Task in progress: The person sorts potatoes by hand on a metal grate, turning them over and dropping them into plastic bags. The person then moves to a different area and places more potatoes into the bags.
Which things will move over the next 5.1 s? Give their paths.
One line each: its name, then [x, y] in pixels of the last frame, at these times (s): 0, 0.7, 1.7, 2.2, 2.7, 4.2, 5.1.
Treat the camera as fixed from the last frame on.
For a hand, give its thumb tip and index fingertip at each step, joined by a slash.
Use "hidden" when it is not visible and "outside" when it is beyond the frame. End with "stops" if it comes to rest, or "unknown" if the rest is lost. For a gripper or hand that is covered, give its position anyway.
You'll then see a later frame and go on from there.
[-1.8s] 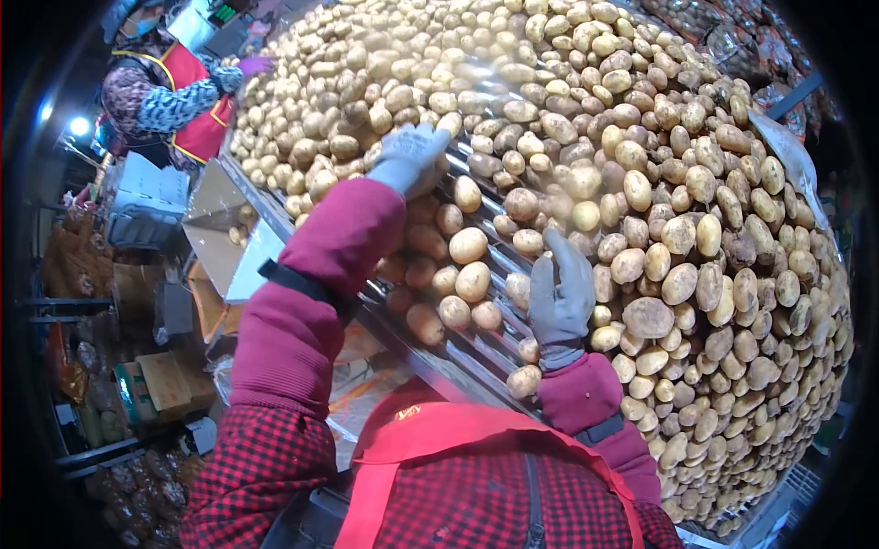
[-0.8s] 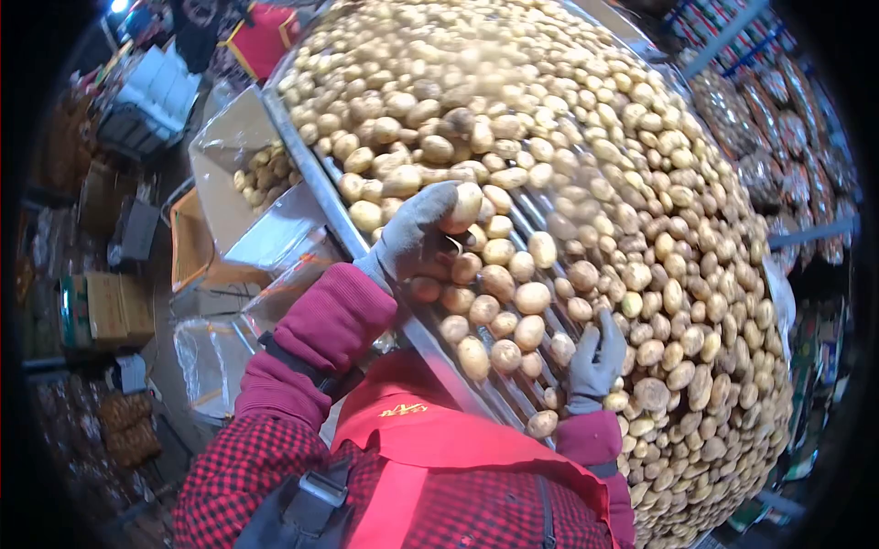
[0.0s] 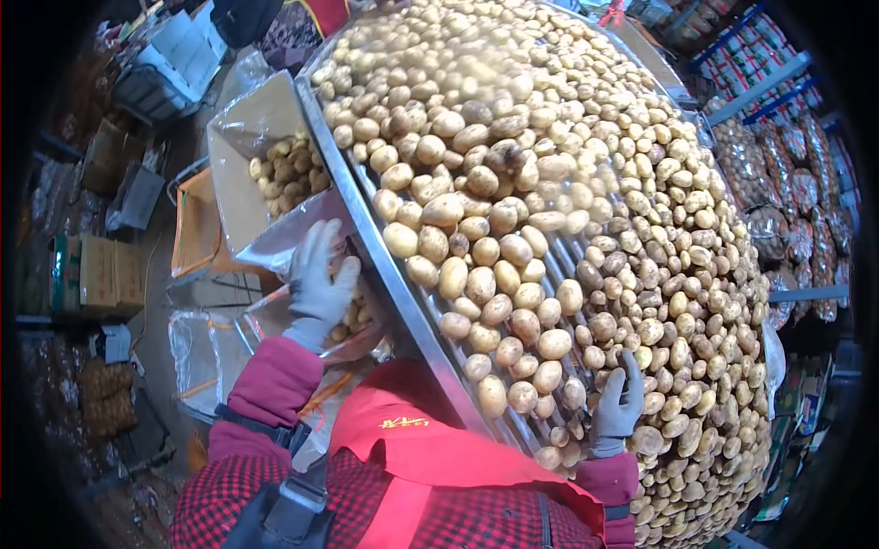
tan potato: hidden hidden hidden [558, 80] [396, 208] hidden hidden
left hand: [349, 265]/[333, 229] [515, 135]/[537, 105] [552, 79]/[551, 56] [569, 56]/[574, 60] [390, 179]/[396, 163] [492, 203]/[523, 180] [507, 156]/[535, 144]
right hand: [619, 371]/[628, 352] [628, 267]/[636, 253] [624, 269]/[635, 252] stops

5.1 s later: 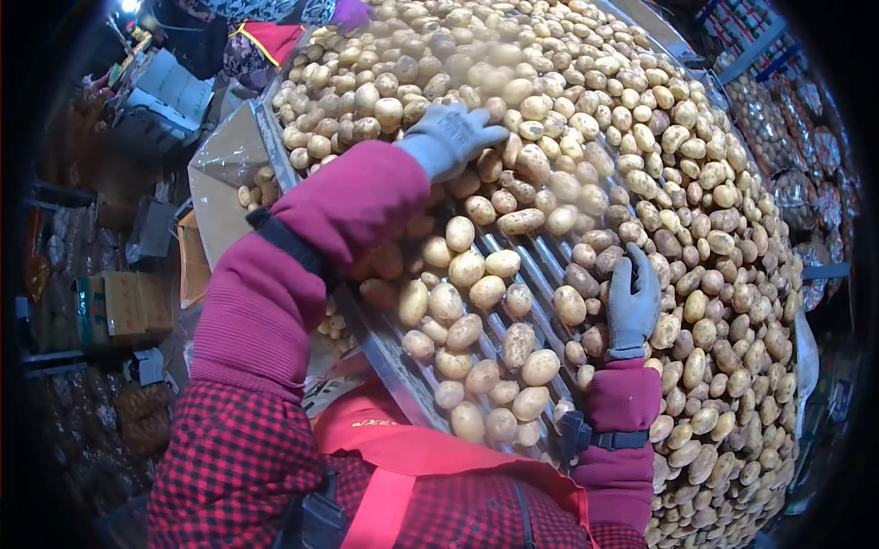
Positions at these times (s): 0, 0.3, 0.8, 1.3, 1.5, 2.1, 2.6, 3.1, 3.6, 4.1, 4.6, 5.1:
oval brownish potato: hidden [389, 152] [311, 213] hidden hidden hidden hidden hidden hidden hidden hidden hidden
left hand: [466, 152]/[498, 133] [397, 146]/[404, 141] [284, 187]/[312, 174] [223, 198]/[226, 197] [302, 189]/[289, 159] [445, 228]/[440, 198] [523, 441]/[544, 438] [474, 350]/[490, 337] [465, 236]/[486, 222] [624, 197]/[625, 168] [584, 180]/[581, 173] [472, 84]/[485, 68]

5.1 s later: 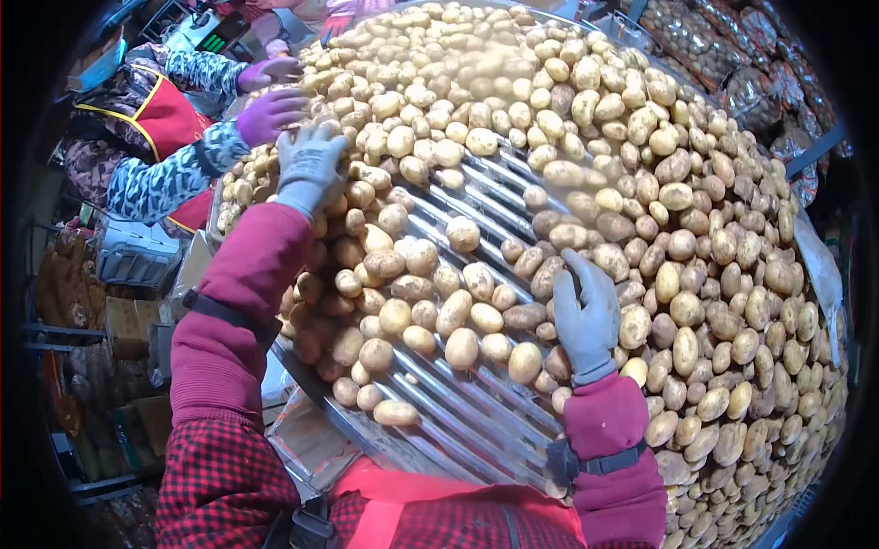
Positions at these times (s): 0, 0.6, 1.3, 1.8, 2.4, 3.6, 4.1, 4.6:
left hand: [350, 161]/[355, 140] [475, 172]/[487, 157] [432, 127]/[444, 114] [395, 91]/[396, 75] [300, 113]/[297, 98] [342, 189]/[351, 168] [366, 259]/[378, 221] [321, 286]/[320, 251]

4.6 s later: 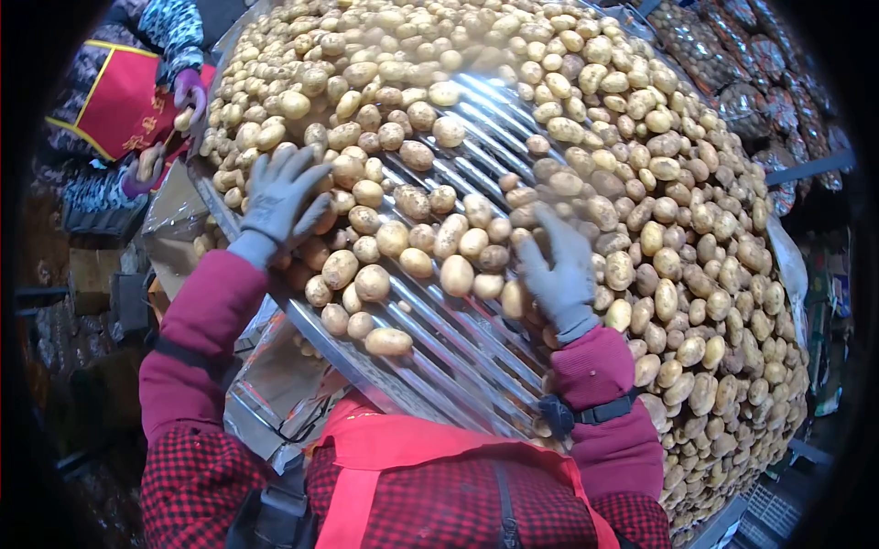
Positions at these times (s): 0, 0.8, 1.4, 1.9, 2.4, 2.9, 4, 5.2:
left hand: [322, 203]/[326, 167] [304, 207]/[301, 180] [302, 203]/[298, 180] [301, 202]/[297, 179] [303, 199]/[295, 176] [302, 198]/[294, 175] [634, 214]/[641, 169] [580, 205]/[589, 189]
right hand: [523, 242]/[539, 212] [543, 201]/[529, 176] [542, 214]/[547, 199] [349, 424]/[326, 404] [485, 276]/[502, 241] [528, 258]/[526, 244] [628, 313]/[590, 293] [614, 314]/[586, 284]

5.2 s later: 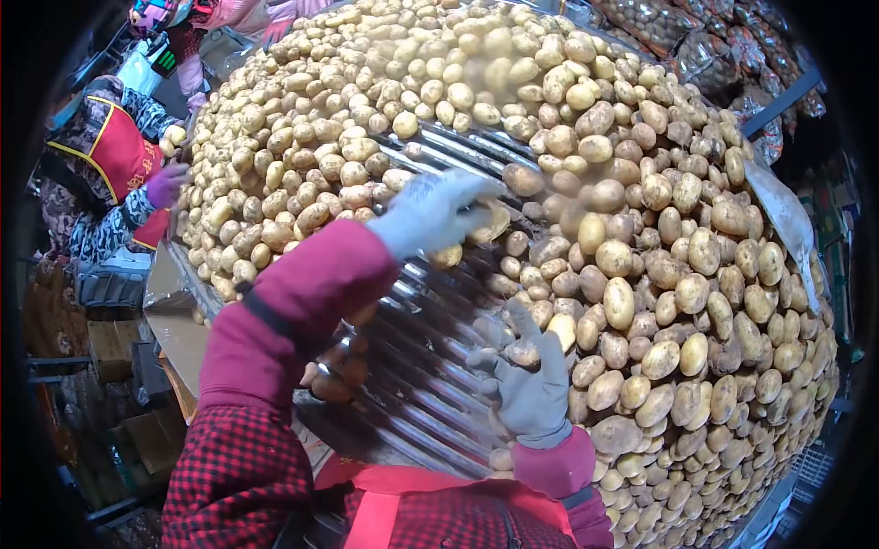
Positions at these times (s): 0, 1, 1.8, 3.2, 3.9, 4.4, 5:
handful of small potatoes: [522, 353] [526, 350] [520, 363] [510, 371] stops
left hand: [485, 219]/[495, 198] [516, 326]/[544, 299] [455, 221]/[478, 202] [525, 210]/[535, 176] [569, 269]/[585, 240] [397, 187]/[398, 172] [444, 272]/[446, 260]
right hand: [534, 337]/[506, 306] [560, 337]/[520, 309] [560, 336]/[520, 310] [543, 337]/[495, 324] [546, 338]/[502, 321] [543, 342]/[502, 321] [507, 372]/[501, 323]

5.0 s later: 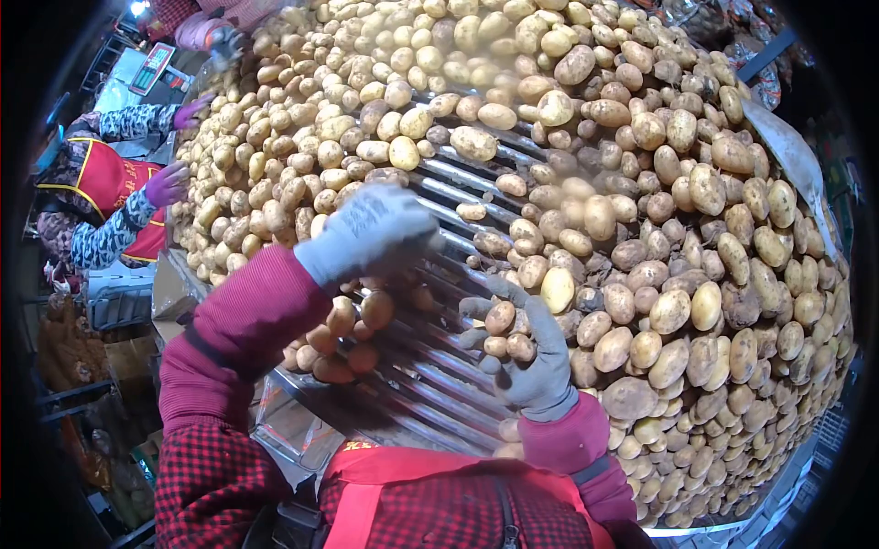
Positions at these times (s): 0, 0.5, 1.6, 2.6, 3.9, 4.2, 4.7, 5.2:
handful of small potatoes: [505, 335] [515, 331] [511, 324] [471, 346] [407, 418] [419, 397] [432, 416] [570, 425]
small yellow potato: hidden hidden hidden hidden [285, 460] [270, 504] hidden hidden
left hand: [427, 236]/[429, 224] [431, 160]/[449, 136] [477, 220]/[490, 196] [454, 374]/[463, 332] [314, 475]/[291, 447] [279, 507]/[269, 502] [332, 500]/[314, 492] [399, 396]/[404, 370]
right hand: [501, 335]/[491, 283] [546, 298]/[500, 276] [514, 326]/[517, 269] [481, 318]/[458, 283] [404, 425]/[388, 395] [423, 385]/[382, 357] [450, 408]/[396, 381] [570, 434]/[597, 374]

